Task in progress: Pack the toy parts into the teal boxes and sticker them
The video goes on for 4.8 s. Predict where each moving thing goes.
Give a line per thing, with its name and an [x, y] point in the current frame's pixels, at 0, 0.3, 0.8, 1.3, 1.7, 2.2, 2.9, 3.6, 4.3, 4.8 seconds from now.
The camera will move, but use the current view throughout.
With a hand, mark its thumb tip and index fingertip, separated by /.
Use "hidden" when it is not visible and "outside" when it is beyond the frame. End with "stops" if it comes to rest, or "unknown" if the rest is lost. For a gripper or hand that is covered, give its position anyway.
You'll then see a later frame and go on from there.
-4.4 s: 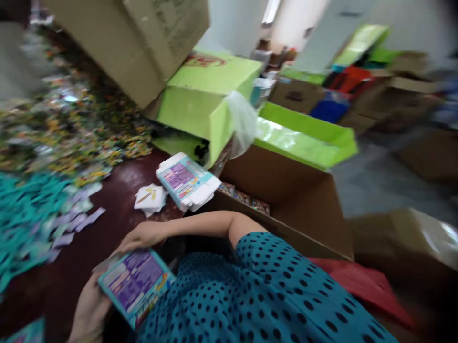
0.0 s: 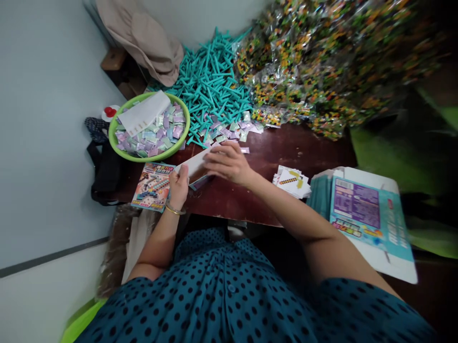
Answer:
teal toy box: [198, 168] [198, 167] [209, 179] [209, 175] [209, 169] stops
small purple sachet: [244, 151] [235, 149] [231, 212] hidden hidden hidden hidden hidden hidden hidden
clear bag of colorful toy parts: hidden hidden hidden hidden [224, 144] [251, 172] [219, 170] [218, 166] [217, 163] [215, 154]
black plastic grid plate: hidden hidden hidden hidden hidden hidden [339, 117] [223, 144] [212, 150] [215, 153]
teal T-shaped plastic tool: hidden hidden hidden hidden hidden hidden hidden hidden [240, 106] [203, 159]
left hand: [182, 164]/[180, 180] [179, 165]/[183, 179] [200, 180]/[207, 177] [230, 196]/[235, 184] [227, 143]/[233, 143] [248, 168]/[255, 168] [216, 162]/[222, 161] [207, 134]/[226, 133] [214, 151]/[215, 153] [214, 151]/[216, 155]
right hand: [211, 168]/[208, 160] [231, 162]/[235, 152] [232, 211]/[222, 208] [256, 133]/[255, 122] [240, 157]/[235, 151] [437, 158]/[443, 150] [330, 124]/[355, 110] [228, 144]/[223, 147] [243, 109]/[238, 106] [221, 163]/[214, 156]

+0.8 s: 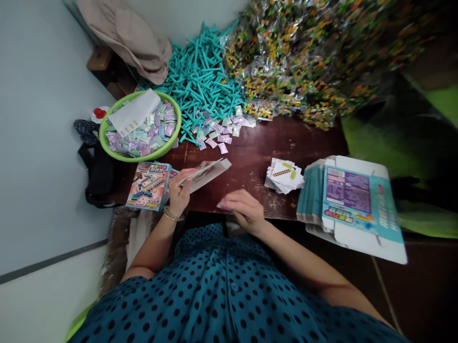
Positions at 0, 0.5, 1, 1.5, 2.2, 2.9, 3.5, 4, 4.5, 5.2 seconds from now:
teal toy box: [203, 175] [204, 173] [203, 167] stops
clear bag of colorful toy parts: hidden hidden [216, 140] [245, 167] [213, 166] [212, 163] [211, 160] [208, 151] [222, 168] [262, 160]
black plastic grid plate: hidden hidden hidden hidden [328, 107] [215, 140] [204, 147] [208, 149] [224, 163] [247, 161]
teal T-shaped plastic tool: hidden hidden hidden hidden hidden hidden [231, 102] [196, 157] [208, 168] [251, 160]
left hand: [191, 176]/[199, 174] [225, 192]/[230, 180] [219, 139]/[225, 139] [242, 163]/[248, 162] [210, 159]/[216, 158] [198, 131]/[217, 129] [207, 147]/[208, 150] [207, 147]/[209, 152] [225, 166]/[221, 165] [231, 190]/[230, 171]
right hand: [226, 206]/[215, 203] [247, 128]/[246, 117] [232, 152]/[227, 147] [422, 142]/[427, 134] [320, 116]/[343, 100] [220, 140]/[216, 143] [234, 105]/[229, 102] [214, 160]/[207, 153] [225, 173]/[228, 157] [257, 172]/[257, 168]

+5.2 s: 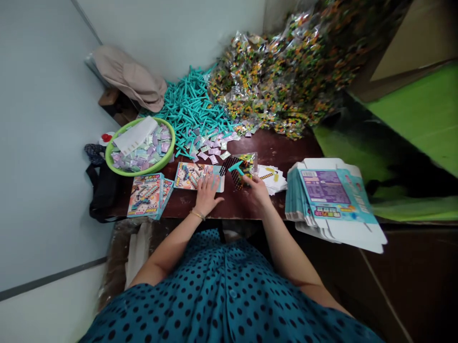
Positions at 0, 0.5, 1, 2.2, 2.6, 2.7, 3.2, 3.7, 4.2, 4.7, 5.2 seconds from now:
teal toy box: [199, 177] [196, 175] [203, 178] [203, 173] [208, 177] [206, 179] [203, 182] [202, 186] [205, 193] [210, 191] [160, 192]
clear bag of colorful toy parts: [245, 167] [230, 180] [234, 188] hidden hidden hidden hidden hidden hidden hidden hidden
black plastic grid plate: [233, 169] [220, 174] [220, 187] hidden hidden hidden hidden hidden hidden hidden hidden
teal T-shaped plastic tool: [236, 168] [220, 178] [217, 182] [204, 179] hidden hidden hidden hidden hidden hidden hidden
left hand: [223, 196]/[220, 179] [203, 182]/[207, 174] [205, 186]/[209, 179] [191, 164]/[196, 168] [194, 171]/[195, 165] [193, 171]/[194, 167] [186, 175]/[188, 169] [188, 175]/[194, 169] [199, 194]/[195, 182] [209, 204]/[201, 191] [168, 222]/[168, 201]
right hand: [242, 177]/[242, 175] [229, 182]/[227, 181] [226, 184]/[232, 189] [214, 177]/[210, 167] [222, 156]/[213, 153] [218, 164]/[211, 154] [204, 174]/[199, 168] [196, 177]/[191, 172] [207, 188]/[198, 181] [211, 193]/[214, 173] [180, 187]/[186, 169]

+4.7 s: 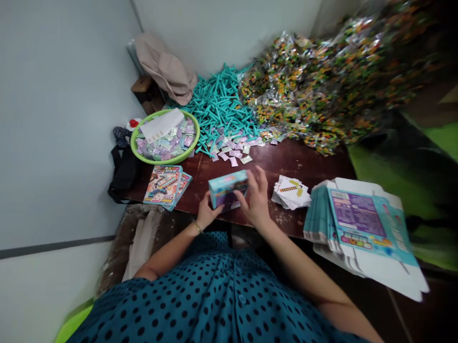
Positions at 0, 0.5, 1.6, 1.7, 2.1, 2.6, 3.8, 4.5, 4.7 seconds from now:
teal toy box: [229, 191] [179, 181] [152, 182] stops
teal toy box: [370, 229] [370, 229] [266, 198] [255, 201] [221, 208] [224, 220] [229, 231] [221, 202] [231, 188]
left hand: [225, 203]/[219, 188] [183, 213]/[186, 192] [265, 198]/[261, 192] [249, 195]/[245, 190] [214, 195]/[205, 179] [214, 199]/[219, 193] [219, 206]/[221, 205] [192, 182]/[198, 179] [200, 184]/[200, 175]
right hand: [232, 192]/[240, 173] [201, 181]/[208, 163] [273, 215]/[285, 199] [264, 202]/[281, 186] [240, 206]/[240, 191] [233, 197]/[231, 188] [245, 211]/[240, 207] [237, 212]/[239, 192] [226, 196]/[223, 186]

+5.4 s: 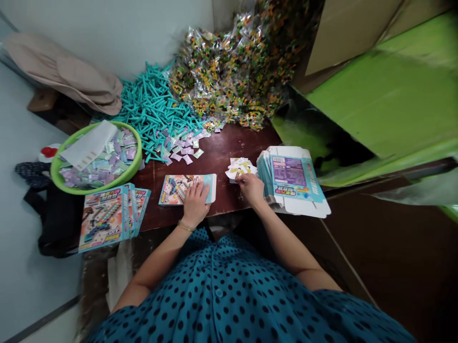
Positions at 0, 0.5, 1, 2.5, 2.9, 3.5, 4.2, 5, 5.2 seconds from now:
teal toy box: [188, 190] [167, 191] [157, 196] [179, 184] [179, 184] [179, 184] [179, 184] [177, 184] [179, 179]
white picture card: [240, 170] [179, 194] hidden hidden hidden hidden hidden hidden hidden
small pale green sachet: [198, 153] [198, 153] [201, 181] hidden hidden hidden hidden hidden hidden
teal T-shaped plastic tool: hidden hidden hidden [192, 123] [184, 165] hidden hidden [215, 195] [191, 198]
clear bag of colorful toy parts: hidden hidden hidden hidden [221, 94] [200, 162] [194, 172] [223, 184] [197, 184]
black plastic grid plate: hidden hidden hidden hidden hidden hidden [202, 183] [235, 188] [208, 186]
left hand: [208, 198]/[210, 184] [162, 193]/[167, 187] [149, 195]/[156, 192] [182, 151]/[183, 150] [184, 150]/[185, 150] [201, 159]/[206, 159] [200, 171]/[204, 172] [193, 198]/[192, 189] [185, 190]/[191, 179]
right hand: [238, 179]/[236, 180] [185, 196]/[179, 196] [199, 198]/[198, 182] [193, 130]/[194, 131] [212, 108]/[209, 104] [279, 122]/[285, 122] [199, 182]/[195, 168] [228, 194]/[228, 188] [205, 193]/[204, 184]

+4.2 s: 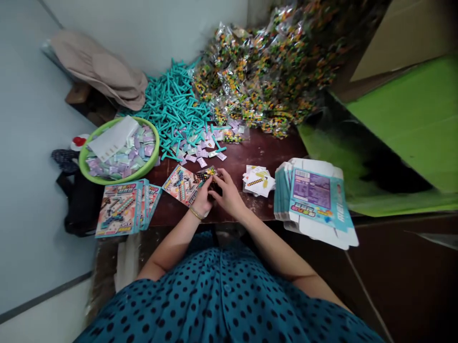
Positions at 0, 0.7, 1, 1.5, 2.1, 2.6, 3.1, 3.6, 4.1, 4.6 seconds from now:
teal toy box: [186, 187] [189, 185] [192, 181] [192, 176] [199, 197] [194, 195] [190, 191] [186, 187] [186, 187] [196, 198]
teal T-shaped plastic tool: hidden [226, 202] [202, 202] [213, 193] [210, 203] [187, 211] hidden hidden hidden hidden
clear bag of colorful toy parts: [208, 175] [236, 192] [210, 189] [206, 189] [194, 204] hidden hidden hidden hidden hidden
black plastic grid plate: [214, 188] [248, 199] [220, 192] hidden hidden hidden hidden hidden hidden hidden
left hand: [214, 175]/[218, 176] [204, 202]/[204, 192] [197, 195]/[204, 183] [194, 183]/[200, 178] [181, 196]/[192, 193] [175, 193]/[186, 194] unknown
right hand: [211, 187]/[209, 172] [240, 203]/[241, 197] [216, 199]/[216, 189] [213, 183]/[211, 171] [208, 227]/[204, 213] [203, 216]/[193, 205] unknown

